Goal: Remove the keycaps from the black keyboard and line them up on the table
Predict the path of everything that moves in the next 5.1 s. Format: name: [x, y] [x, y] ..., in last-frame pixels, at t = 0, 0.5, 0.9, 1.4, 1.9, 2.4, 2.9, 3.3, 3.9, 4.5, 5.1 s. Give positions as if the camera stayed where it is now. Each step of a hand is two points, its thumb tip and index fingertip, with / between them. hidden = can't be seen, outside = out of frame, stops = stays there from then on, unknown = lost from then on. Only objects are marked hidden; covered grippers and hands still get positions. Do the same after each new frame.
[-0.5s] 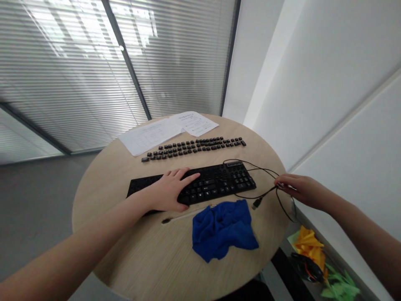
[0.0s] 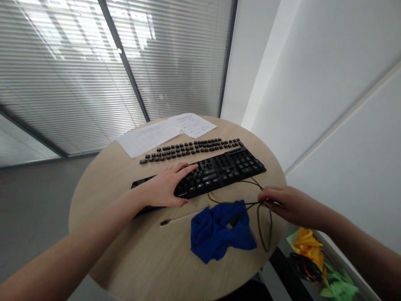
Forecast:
black keyboard: [200, 178] [200, 182] [197, 187] [203, 190] stops
black keyboard cable: [260, 203] [220, 203] [224, 201] [224, 201] hidden hidden hidden hidden hidden hidden hidden
wire keycap puller with black grip: hidden hidden hidden [216, 127] [142, 185] [145, 186] [144, 190] [137, 196] [140, 198] [146, 184] [152, 169]
wide black keycap: hidden hidden hidden hidden hidden hidden hidden hidden [131, 202] [131, 191] [144, 173]
left hand: [184, 200]/[197, 166] [188, 205]/[201, 169] [191, 209]/[205, 175] [173, 172]/[175, 159] [152, 181]/[148, 185] [151, 188]/[152, 188] [151, 189]/[150, 190] [151, 189]/[151, 190] [146, 195]/[154, 190] [144, 193]/[154, 187] [149, 174]/[151, 178]
right hand: [265, 202]/[259, 205] [225, 205]/[218, 203] [246, 195]/[236, 194] [205, 107]/[209, 126] [132, 189]/[137, 193] [137, 189]/[142, 194] [135, 194]/[141, 199] [128, 203]/[136, 208] [131, 204]/[136, 209] [143, 179]/[145, 186] [145, 171]/[146, 176]

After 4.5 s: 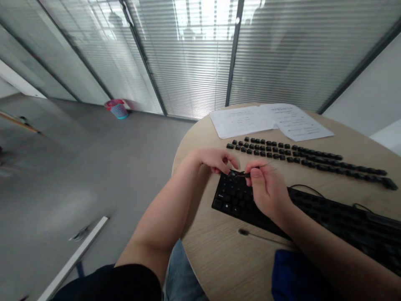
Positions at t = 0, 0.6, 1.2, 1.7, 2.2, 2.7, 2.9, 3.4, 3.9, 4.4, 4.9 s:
wire keycap puller with black grip: [249, 174] [258, 158] [248, 164] [258, 157] [263, 154] [274, 147] [274, 148] [277, 148] [245, 180] [246, 181] [240, 185]
wide black keycap: [232, 174] [243, 158] [234, 158] [227, 152] [228, 155] [228, 151] stops
left hand: [229, 175]/[236, 172] [243, 160]/[240, 164] [232, 160]/[228, 161] [226, 152]/[226, 151] [229, 152]/[227, 153] [226, 154]/[229, 153] [225, 153]/[228, 150] [227, 151]/[228, 148] [230, 180]/[232, 172] stops
right hand: [249, 168]/[245, 174] [251, 158]/[246, 163] [244, 165]/[243, 167] [252, 156]/[249, 160] [256, 153]/[253, 157] [266, 147]/[262, 153] [267, 146]/[264, 154] [271, 144]/[267, 152] [238, 180]/[237, 187] [237, 181]/[237, 189] [233, 188]/[235, 194]

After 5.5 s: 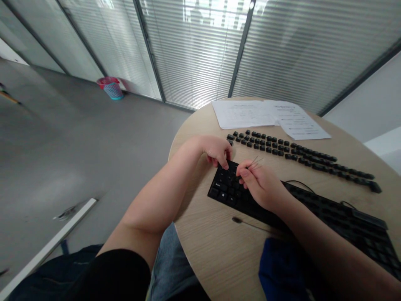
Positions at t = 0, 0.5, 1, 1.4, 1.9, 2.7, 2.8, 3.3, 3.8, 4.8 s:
wire keycap puller with black grip: [245, 171] [244, 172] [236, 178] [248, 175] [262, 163] [272, 165] [276, 167] [365, 146] [385, 134] [372, 132]
small black keycap: hidden hidden hidden [234, 178] [244, 158] [247, 153] [245, 147] [239, 131] [236, 135] [235, 144]
left hand: [227, 171]/[230, 164] [228, 172]/[231, 166] [228, 171]/[230, 165] [228, 171]/[230, 165] [241, 161]/[245, 158] [246, 161]/[244, 155] [245, 154]/[245, 148] [238, 134]/[245, 132] [241, 136]/[245, 135] [235, 147]/[239, 144]
right hand: [238, 170]/[236, 177] [241, 160]/[238, 174] [229, 180]/[230, 186] [249, 166]/[244, 175] [264, 160]/[254, 162] [280, 162]/[262, 163] [284, 165]/[266, 166] [392, 141]/[352, 146] outside/[372, 132] outside/[355, 131]

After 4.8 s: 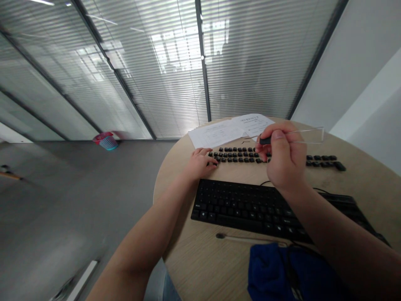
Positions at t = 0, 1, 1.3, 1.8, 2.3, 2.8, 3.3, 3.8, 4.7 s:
black keyboard: [274, 212] [274, 212] [274, 212] [274, 212] [274, 212] [274, 211] [282, 217] [283, 218] [279, 214]
wire keycap puller with black grip: [267, 140] [252, 142] [226, 184] [226, 186] [220, 190] [222, 188] [220, 192] [222, 195] hidden
left hand: [215, 166]/[217, 163] [212, 158]/[212, 156] [215, 182]/[216, 177] [215, 192]/[219, 184] [214, 193]/[217, 185] [214, 193]/[217, 185] [215, 194]/[219, 185] [213, 200]/[221, 186] [213, 188]/[221, 178]
right hand: [275, 130]/[261, 141] [253, 137]/[244, 145] [220, 184]/[220, 191] [217, 187]/[220, 196] [213, 194]/[215, 201] [215, 196]/[217, 198] stops

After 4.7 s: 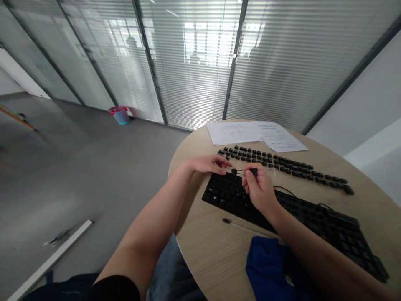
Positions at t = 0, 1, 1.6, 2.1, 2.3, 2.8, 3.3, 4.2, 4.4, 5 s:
wire keycap puller with black grip: hidden [266, 168] [356, 140] [356, 136] [350, 135] [342, 136] [347, 136] [335, 139] [332, 139] [291, 147]
small black keycap: hidden [224, 154] [223, 150] [232, 146] [235, 157] [237, 164] [232, 163] [229, 157] [230, 157] [232, 159]
left hand: [226, 177]/[233, 170] [227, 157]/[226, 155] [225, 154]/[227, 152] [232, 148]/[238, 147] [232, 158]/[237, 162] [234, 166]/[241, 168] [232, 164]/[236, 162] [230, 159]/[230, 157] [230, 159]/[231, 158] [227, 155]/[228, 156]

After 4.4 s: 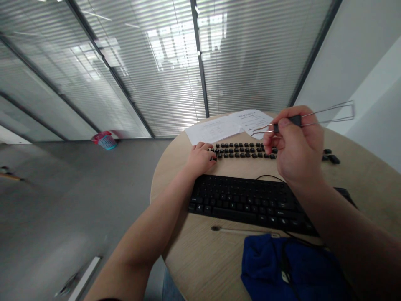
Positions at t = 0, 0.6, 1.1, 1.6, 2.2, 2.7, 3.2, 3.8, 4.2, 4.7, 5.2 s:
wire keycap puller with black grip: [288, 124] [253, 141] [228, 181] [227, 182] [223, 184] [224, 186] [234, 178] [235, 177] [236, 181] [240, 177] [294, 134]
small black keycap: hidden hidden hidden hidden hidden hidden [218, 186] [218, 177] [215, 170] [210, 154] [218, 157]
left hand: [214, 161]/[215, 159] [208, 159]/[209, 159] [212, 187]/[217, 178] [214, 188]/[218, 179] [213, 187]/[217, 181] [212, 187]/[215, 181] [212, 187]/[216, 181] [218, 183]/[221, 181] [214, 177]/[218, 173] [211, 157]/[214, 149] [219, 160]/[222, 157]
right hand: [276, 119]/[276, 123] [245, 138]/[243, 142] [219, 186]/[221, 190] [218, 187]/[221, 191] [215, 190]/[218, 193] [214, 193]/[218, 197] [228, 176]/[228, 180] [234, 176]/[227, 178] [234, 181]/[226, 182] [239, 174]/[232, 176] [293, 126]/[287, 133]

